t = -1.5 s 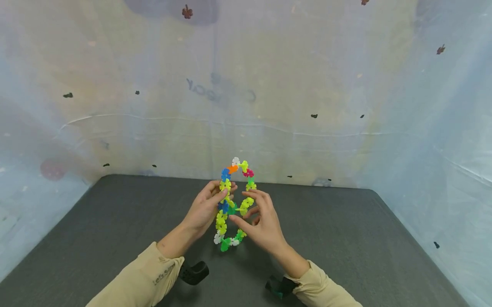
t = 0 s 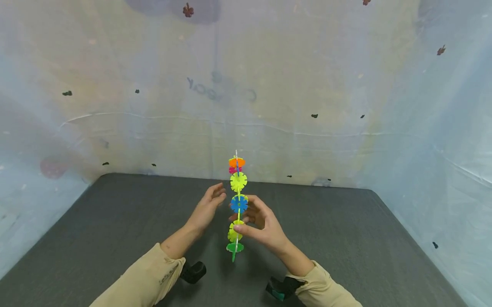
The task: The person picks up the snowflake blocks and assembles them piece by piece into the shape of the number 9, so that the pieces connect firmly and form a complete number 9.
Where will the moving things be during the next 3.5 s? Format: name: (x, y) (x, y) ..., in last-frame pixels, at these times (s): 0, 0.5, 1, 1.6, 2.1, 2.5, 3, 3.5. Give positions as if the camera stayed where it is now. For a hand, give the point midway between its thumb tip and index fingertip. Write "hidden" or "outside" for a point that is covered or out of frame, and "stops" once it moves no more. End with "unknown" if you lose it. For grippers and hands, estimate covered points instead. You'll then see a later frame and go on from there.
colorful snowflake block number 9: (238, 206) (238, 209) (237, 211) (238, 212) (241, 216) (244, 216) (249, 215) (249, 216)
left hand: (221, 189) (225, 188) (217, 187) (213, 188) (216, 192) (219, 198) (225, 203) (226, 204)
right hand: (231, 214) (234, 217) (239, 215) (251, 219) (259, 222) (265, 219) (269, 218) (269, 216)

